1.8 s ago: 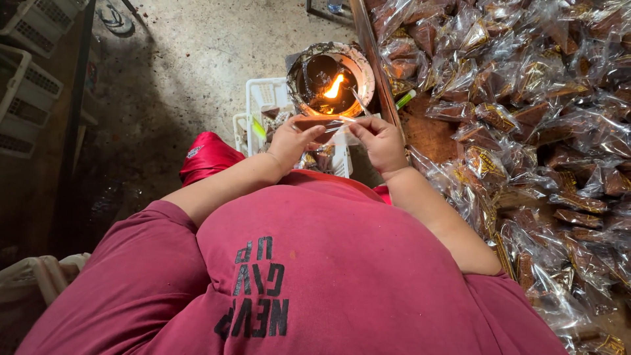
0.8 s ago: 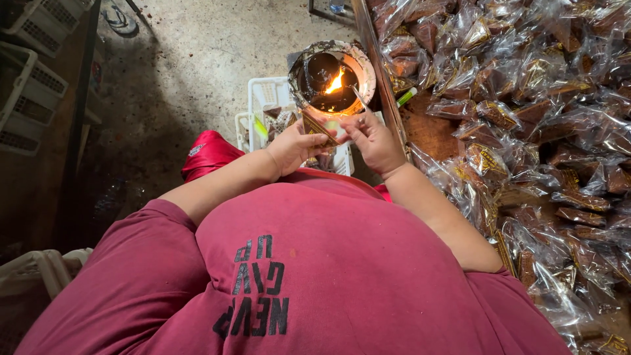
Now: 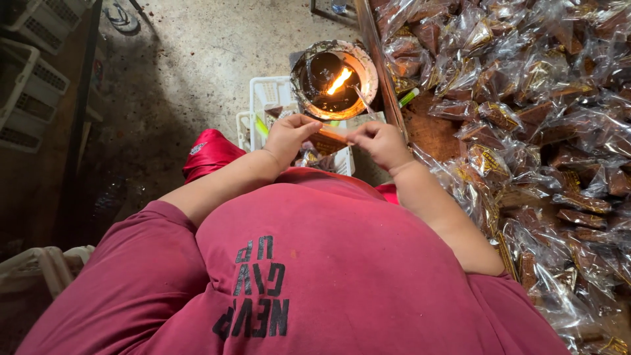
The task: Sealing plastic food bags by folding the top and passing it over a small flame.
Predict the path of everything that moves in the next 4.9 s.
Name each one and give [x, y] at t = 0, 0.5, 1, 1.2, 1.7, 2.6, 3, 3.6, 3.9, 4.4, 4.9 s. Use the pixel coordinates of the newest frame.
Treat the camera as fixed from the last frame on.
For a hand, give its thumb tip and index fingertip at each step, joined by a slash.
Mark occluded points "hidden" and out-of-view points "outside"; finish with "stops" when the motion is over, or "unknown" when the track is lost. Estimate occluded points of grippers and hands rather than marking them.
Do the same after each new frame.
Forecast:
clear bag of brown food with gold label: [327, 140] [333, 137] [323, 126] [320, 122] [342, 134] [324, 152] hidden hidden hidden hidden hidden
clear bag of brown food with gold label: [453, 108] [453, 108] [453, 108] [453, 108] [453, 108] [445, 111] [458, 103] [330, 128] [328, 138] [328, 123] [331, 131]
left hand: [320, 126]/[318, 124] [339, 161]/[335, 134] [330, 124]/[331, 132] [327, 119]/[330, 129] [343, 150]/[341, 145] [324, 140]/[313, 119] [325, 138]/[322, 125] [329, 132]/[327, 119] [325, 125]/[326, 121] [327, 130]/[325, 117] [317, 118]/[329, 122]
right hand: [344, 137]/[347, 135] [362, 115]/[365, 111] [383, 105]/[379, 99] [383, 107]/[379, 102] [357, 119]/[355, 118] [427, 122]/[442, 108] [465, 95]/[463, 96] [356, 126]/[373, 98] [344, 145]/[357, 110] [375, 111]/[377, 113] [349, 130]/[354, 130]

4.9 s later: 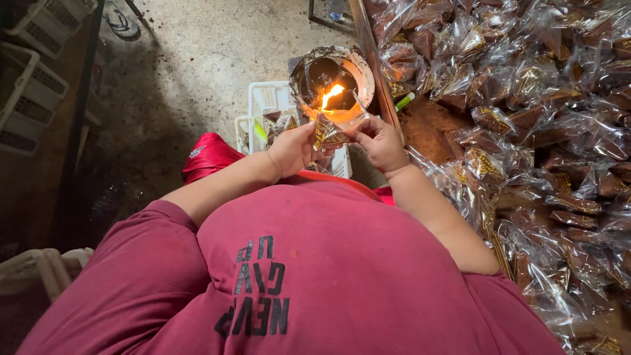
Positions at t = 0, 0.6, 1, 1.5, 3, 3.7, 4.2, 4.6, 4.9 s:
clear bag of brown food with gold label: [330, 134] [328, 152] [326, 142] [331, 131] [279, 129] hidden hidden hidden hidden
clear bag of brown food with gold label: [480, 165] [480, 165] [480, 165] [480, 165] [480, 165] [458, 163] [444, 162] [434, 139] [437, 143]
left hand: [317, 121]/[329, 125] [325, 135]/[318, 138] [321, 126]/[316, 126] [336, 147]/[330, 139] [271, 134]/[253, 127] [221, 156]/[201, 142] [226, 150]/[208, 136] stops
right hand: [347, 133]/[353, 133] [360, 122]/[382, 101] [350, 137]/[353, 137] [390, 108]/[391, 111] [359, 124]/[357, 133] [420, 151]/[439, 122] [424, 177]/[462, 142] [428, 151]/[465, 118] [465, 132]/[473, 118]

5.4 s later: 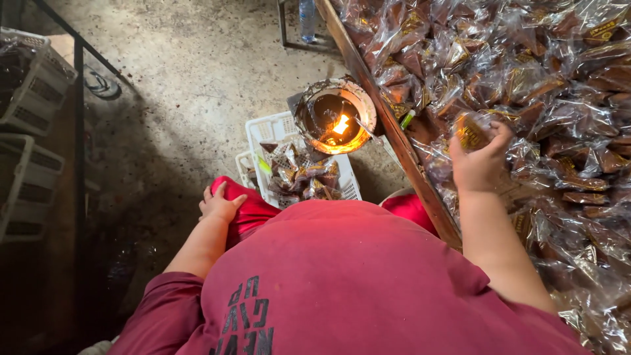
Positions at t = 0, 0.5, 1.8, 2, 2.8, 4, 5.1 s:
clear bag of brown food with gold label: [471, 132] [444, 171] [442, 174] [441, 171] [442, 166] [457, 166] [331, 194]
left hand: [244, 196]/[225, 184] [247, 193]/[230, 184] [251, 188]/[248, 185] [253, 188]/[249, 185] [237, 187]/[232, 184] [215, 227]/[208, 222] [321, 184]/[319, 182]
right hand: [453, 141]/[488, 129] [434, 179]/[446, 163] [433, 182]/[444, 165] [433, 180]/[443, 162] [431, 177]/[445, 160] [439, 172]/[466, 155] [346, 180]/[342, 169]

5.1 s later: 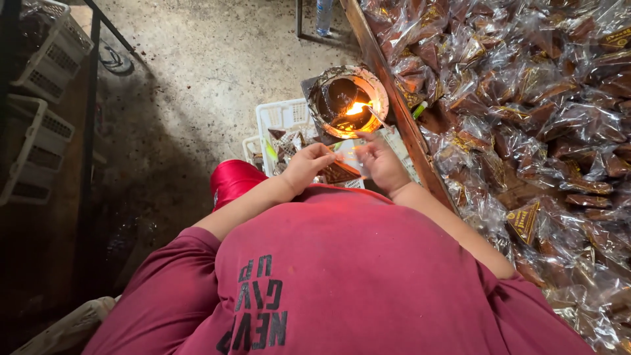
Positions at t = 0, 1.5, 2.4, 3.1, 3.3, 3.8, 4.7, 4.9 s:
clear bag of brown food with gold label: [340, 169] [359, 139] [332, 159] [334, 156] hidden hidden hidden hidden
clear bag of brown food with gold label: hidden hidden hidden [506, 123] [443, 104] [340, 161] [343, 160] [338, 157]
left hand: [333, 156]/[330, 154] [314, 138]/[323, 135] [336, 164]/[338, 143] [325, 152]/[323, 143] [336, 155]/[340, 146] [340, 171]/[335, 148] [333, 165]/[340, 143] [342, 169]/[339, 154]
right hand: [358, 153]/[355, 142] [353, 121]/[355, 128] [340, 157]/[349, 166] [509, 121]/[520, 124] [437, 113]/[451, 104] [352, 149]/[367, 118] [351, 148]/[354, 152] [364, 134]/[366, 135]

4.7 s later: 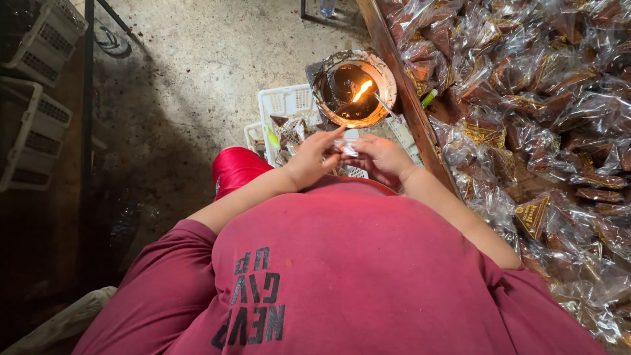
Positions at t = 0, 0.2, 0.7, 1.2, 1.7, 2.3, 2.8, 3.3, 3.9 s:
clear bag of brown food with gold label: [345, 150] [340, 147] [336, 156] [360, 132] [332, 134] [323, 142] hidden hidden hidden
clear bag of brown food with gold label: hidden hidden hidden hidden hidden hidden [482, 93] [433, 91] [343, 155]
left hand: [335, 155]/[343, 133] [344, 160]/[341, 144] [330, 135]/[342, 131] [315, 134]/[316, 119] [325, 143]/[328, 120] [319, 145]/[314, 133] [325, 150]/[328, 143] [329, 146]/[328, 130] [333, 147]/[330, 152]
right hand: [354, 138]/[357, 143] [368, 124]/[369, 125] [333, 156]/[333, 157] [361, 114]/[362, 120] [336, 141]/[339, 145] [445, 112]/[450, 104] [459, 108]/[490, 82] [438, 109]/[423, 115] [358, 143]/[354, 134]

